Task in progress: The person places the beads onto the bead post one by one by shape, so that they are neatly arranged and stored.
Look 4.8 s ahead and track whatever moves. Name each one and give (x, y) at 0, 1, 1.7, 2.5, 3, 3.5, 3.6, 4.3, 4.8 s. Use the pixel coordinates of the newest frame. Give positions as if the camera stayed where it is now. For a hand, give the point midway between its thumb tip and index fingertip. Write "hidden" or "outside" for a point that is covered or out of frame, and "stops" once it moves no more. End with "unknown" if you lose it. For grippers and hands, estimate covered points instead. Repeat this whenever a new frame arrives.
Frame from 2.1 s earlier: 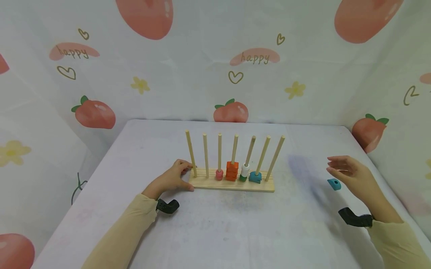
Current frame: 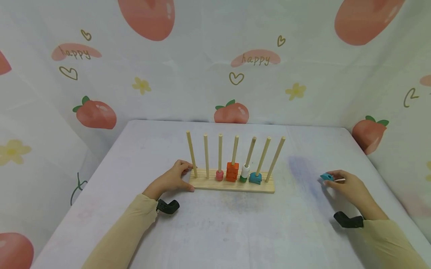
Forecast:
blue fish-shaped bead: (327, 177) (310, 156) (304, 144) (284, 132) (273, 131) (269, 134) (269, 134) (268, 138) (267, 139)
right hand: (326, 179) (309, 158) (304, 146) (286, 133) (273, 131) (269, 134) (268, 135) (268, 137) (266, 140)

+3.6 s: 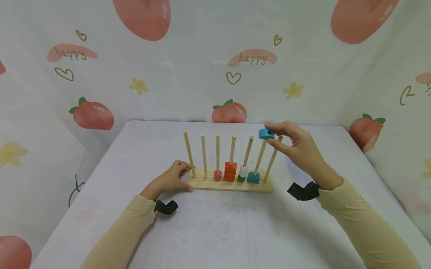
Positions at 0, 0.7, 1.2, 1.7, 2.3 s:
blue fish-shaped bead: (266, 134) (266, 137) (264, 139) (255, 172) (255, 172)

